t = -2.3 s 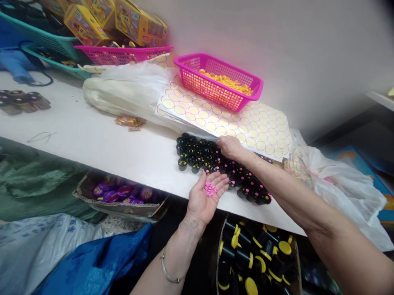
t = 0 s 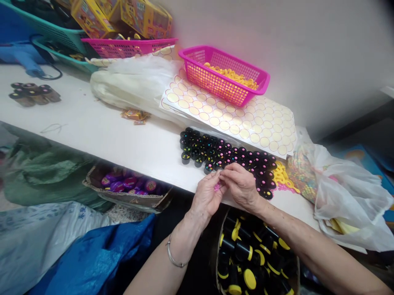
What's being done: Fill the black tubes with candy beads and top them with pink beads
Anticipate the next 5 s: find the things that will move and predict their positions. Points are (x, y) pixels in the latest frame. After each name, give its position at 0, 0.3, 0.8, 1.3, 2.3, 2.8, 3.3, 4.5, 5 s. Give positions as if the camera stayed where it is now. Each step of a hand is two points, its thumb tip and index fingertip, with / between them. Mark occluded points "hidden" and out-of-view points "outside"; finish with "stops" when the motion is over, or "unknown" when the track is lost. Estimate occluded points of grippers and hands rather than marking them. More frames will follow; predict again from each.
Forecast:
left hand: (221, 171)/(221, 173) (219, 171)/(219, 170) (217, 170)/(222, 173) (217, 170)/(222, 173) (210, 166)/(222, 169) stops
right hand: (223, 175)/(216, 179) (219, 174)/(215, 178) (216, 148)/(215, 152) (213, 149)/(215, 154) (222, 166)/(219, 170) (223, 175)/(218, 178) (226, 174)/(219, 176) (211, 156)/(213, 162) (214, 157)/(214, 161)

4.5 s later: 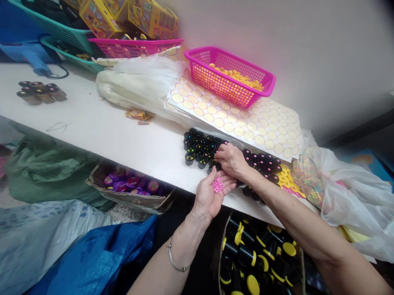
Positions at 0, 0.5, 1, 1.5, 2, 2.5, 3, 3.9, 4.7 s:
left hand: (215, 167)/(229, 171) (214, 167)/(229, 172) (215, 166)/(231, 170) (226, 175)/(230, 175) (228, 177)/(229, 177) (225, 175)/(227, 175) (225, 177)/(228, 175) (223, 176)/(227, 175) (218, 170)/(230, 174)
right hand: (216, 157)/(217, 163) (218, 158)/(219, 163) (227, 181)/(223, 184) (231, 178)/(226, 182) (232, 178)/(230, 185) (229, 177)/(227, 184) (206, 158)/(206, 164) (206, 160)/(206, 164) (230, 175)/(227, 180)

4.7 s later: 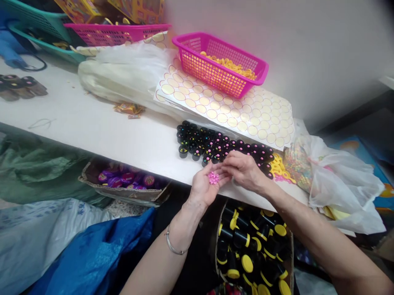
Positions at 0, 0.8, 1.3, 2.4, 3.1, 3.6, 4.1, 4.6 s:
right hand: (223, 165)/(220, 170) (209, 145)/(208, 150) (201, 144)/(203, 149) (203, 146)/(202, 148) (217, 171)/(210, 172) (223, 166)/(221, 172) (224, 167)/(221, 173) (223, 169)/(224, 174)

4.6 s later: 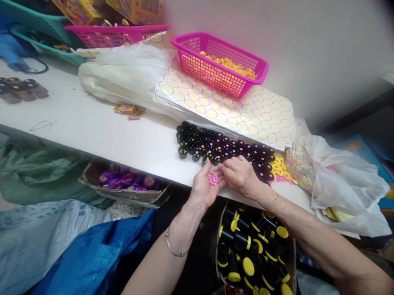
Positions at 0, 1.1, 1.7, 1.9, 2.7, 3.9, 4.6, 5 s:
left hand: (210, 160)/(224, 166) (202, 157)/(218, 161) (203, 157)/(218, 162) (201, 157)/(217, 161) (198, 156)/(222, 157) (200, 155)/(220, 157) (199, 155)/(217, 158) (199, 155)/(218, 158)
right hand: (223, 171)/(224, 175) (209, 135)/(209, 139) (208, 138)/(207, 139) (209, 137)/(208, 137) (217, 173)/(213, 175) (220, 166)/(221, 170) (211, 131)/(211, 134) (212, 132)/(211, 134)

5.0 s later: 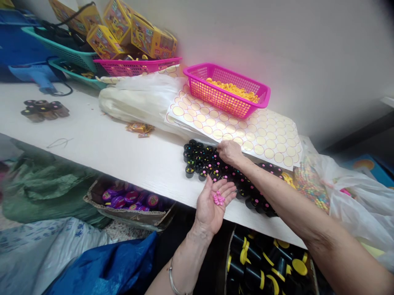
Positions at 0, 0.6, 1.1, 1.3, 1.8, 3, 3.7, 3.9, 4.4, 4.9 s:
left hand: (208, 176)/(227, 179) (208, 176)/(229, 179) (205, 176)/(231, 178) (207, 176)/(232, 179) (215, 177)/(235, 185) (211, 178)/(227, 185) (211, 178)/(226, 185) (209, 177)/(226, 184) (204, 176)/(228, 180) (212, 177)/(234, 188)
right hand: (219, 150)/(218, 152) (226, 150)/(224, 153) (229, 199)/(223, 202) (230, 199)/(226, 200) (234, 190)/(232, 196) (201, 163)/(201, 165) (202, 164)/(200, 166) (202, 164)/(202, 165) (229, 196)/(225, 199) (232, 193)/(231, 196)

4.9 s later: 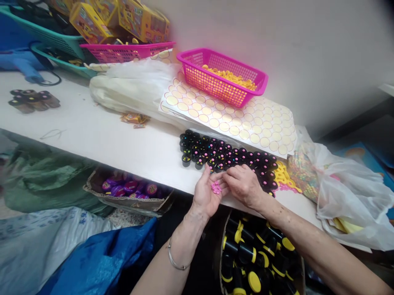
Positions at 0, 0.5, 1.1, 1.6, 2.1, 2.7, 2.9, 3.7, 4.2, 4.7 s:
handful of pink beads: (216, 188) (211, 186) (211, 186) (210, 186) (210, 184) (212, 184) (214, 187) (208, 185) stops
left hand: (207, 164)/(227, 173) (200, 163)/(222, 167) (202, 164)/(221, 169) (202, 163)/(221, 168) (196, 163)/(218, 166) (198, 163)/(221, 164) (204, 163)/(226, 166) (193, 163)/(215, 163) (189, 165)/(214, 165) (191, 164)/(215, 167)
right hand: (225, 179)/(225, 182) (219, 164)/(217, 170) (205, 146)/(204, 147) (204, 147)/(203, 148) (213, 153)/(212, 157) (215, 183)/(215, 186) (222, 174)/(222, 179) (214, 168)/(216, 174) (205, 156)/(204, 161) (186, 156)/(190, 160)

